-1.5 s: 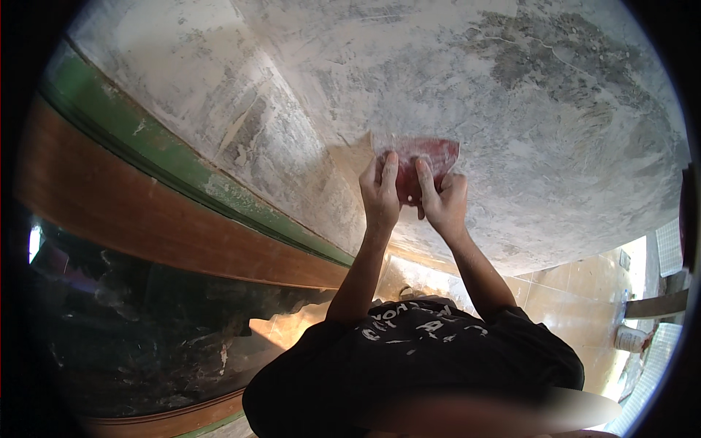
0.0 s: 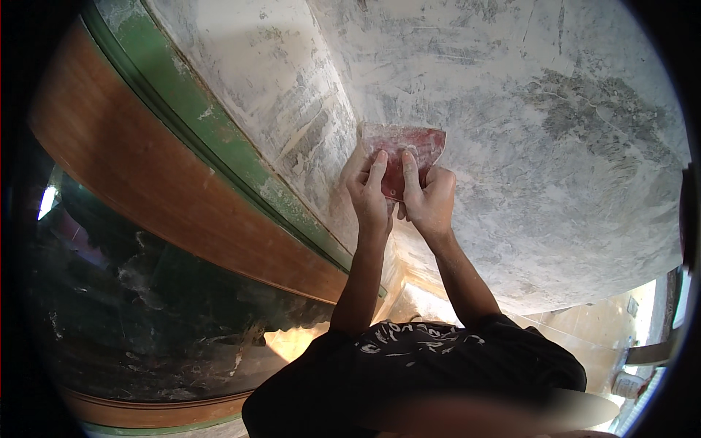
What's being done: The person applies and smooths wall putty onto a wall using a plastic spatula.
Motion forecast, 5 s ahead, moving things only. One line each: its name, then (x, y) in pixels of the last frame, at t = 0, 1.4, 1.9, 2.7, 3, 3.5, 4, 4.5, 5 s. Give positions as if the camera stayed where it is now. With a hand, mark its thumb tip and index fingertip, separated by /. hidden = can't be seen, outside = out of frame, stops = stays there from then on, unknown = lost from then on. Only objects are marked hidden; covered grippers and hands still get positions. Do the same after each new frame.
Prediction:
red plastic putty spatula: (399, 157) (454, 121) (445, 97) (507, 147) (480, 150) (461, 151) (448, 120) (447, 113) (428, 60)
left hand: (378, 150)/(382, 142) (416, 109)/(413, 108) (402, 94)/(416, 94) (407, 154)/(419, 131) (425, 203)/(417, 153) (420, 211)/(403, 158) (416, 134)/(422, 124) (419, 107)/(425, 105) (399, 67)/(402, 67)
right hand: (400, 152)/(408, 185) (470, 110)/(470, 166) (475, 91)/(471, 138) (521, 147)/(509, 168) (485, 162)/(490, 161) (473, 159)/(476, 165) (470, 115)/(460, 153) (465, 99)/(459, 139) (452, 60)/(440, 108)

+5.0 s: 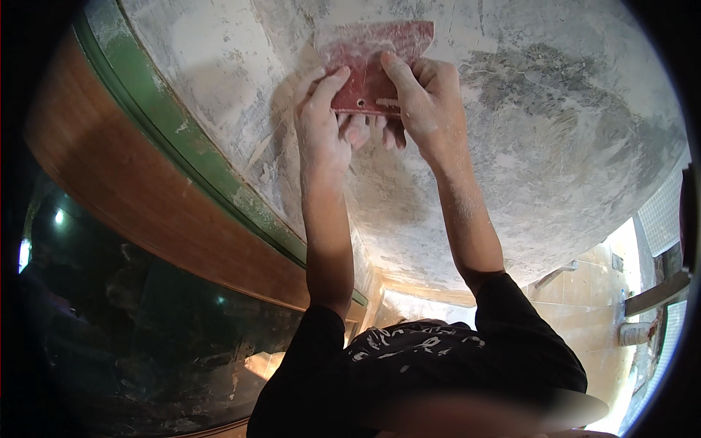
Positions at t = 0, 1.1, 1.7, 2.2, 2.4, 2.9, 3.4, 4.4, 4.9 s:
red plastic putty spatula: (370, 66) (344, 23) (385, 41) (518, 122) (538, 141) (515, 172) (508, 152) outside outside
left hand: (346, 76)/(349, 75) (314, 32)/(331, 34) (332, 51)/(350, 64) (436, 48)/outside (416, 31)/outside (427, 101)/(387, 40) (371, 72)/(353, 43) outside outside
right hand: (391, 62)/(385, 106) (358, 9)/(351, 45) (410, 57)/(408, 79) (534, 148)/(519, 161) (555, 168)/(537, 178) (528, 195)/(516, 204) (519, 174)/(505, 177) outside outside

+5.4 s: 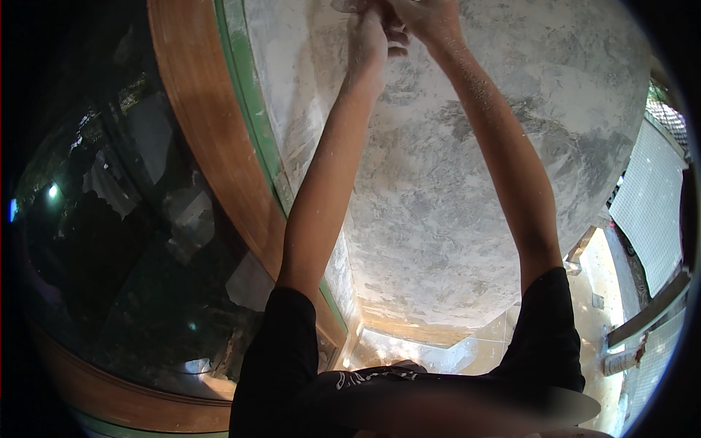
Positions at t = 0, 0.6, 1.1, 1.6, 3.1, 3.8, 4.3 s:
red plastic putty spatula: (367, 4) (485, 13) (444, 14) (440, 19) (427, 17) (414, 15) (433, 15)
left hand: (376, 14)/(389, 17) (393, 33)/outside (404, 41)/(377, 1) (433, 58)/(425, 14) (372, 36)/(344, 10) (372, 37)/(345, 9) (364, 39)/(342, 13)
right hand: outside outside outside outside/(457, 5) outside/(447, 5) outside/(440, 6) outside

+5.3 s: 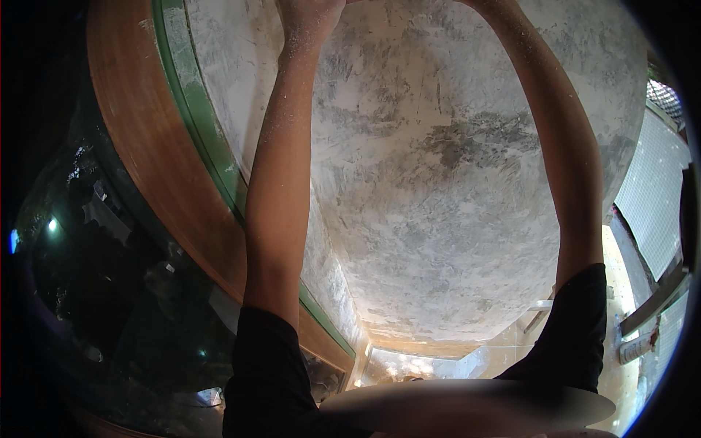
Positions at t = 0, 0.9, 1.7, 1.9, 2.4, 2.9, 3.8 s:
red plastic putty spatula: hidden (373, 11) (367, 34) (365, 41) (391, 48) (404, 64) (398, 75)
left hand: outside outside (363, 1)/outside (358, 16)/(341, 12) (370, 36)/(357, 22) (379, 55)/(366, 48) (388, 70)/(367, 64)
right hand: outside outside outside (396, 5)/outside (412, 22)/(414, 12) (434, 46)/(434, 36) (430, 63)/(432, 56)

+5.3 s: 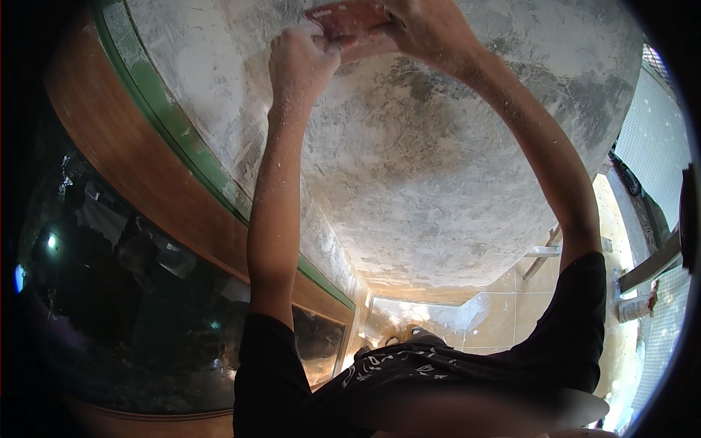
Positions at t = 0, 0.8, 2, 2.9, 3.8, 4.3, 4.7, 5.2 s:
red plastic putty spatula: (355, 27) (354, 25) (403, 201) (456, 214) (378, 97) (380, 84) (372, 59) (349, 6)
left hand: (347, 38)/(330, 37) (350, 37)/(329, 35) (385, 187)/(381, 178) (346, 72)/(302, 28) (353, 100)/(367, 119) (358, 82)/(374, 99) (349, 60)/(360, 67) (321, 4)/(341, 11)
right hand: (388, 22)/(389, 15) (377, 23)/(390, 16) (404, 210)/(401, 199) (459, 222)/(457, 223) (396, 108)/(394, 128) (396, 90)/(400, 120) (389, 62)/(396, 97) (364, 7)/(373, 37)

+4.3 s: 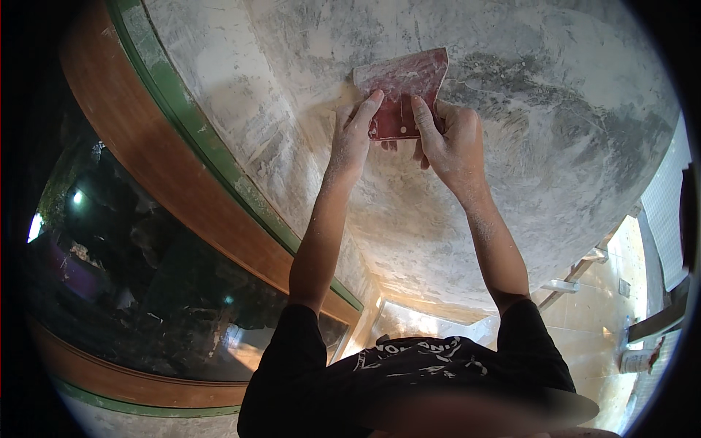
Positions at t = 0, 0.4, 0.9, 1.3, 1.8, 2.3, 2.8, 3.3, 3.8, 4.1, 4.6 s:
red plastic putty spatula: (400, 94) (392, 67) (368, 9) outside outside outside outside outside outside outside hidden
left hand: (377, 89)/(393, 109) (369, 66)/(382, 73) (340, 6)/(363, 14) outside outside (330, 26)/(303, 6) (340, 42)/(302, 17) (333, 41)/(293, 23) unknown
right hand: (414, 102)/(417, 134) (407, 71)/(414, 109) (380, 12)/(392, 44) outside outside unknown

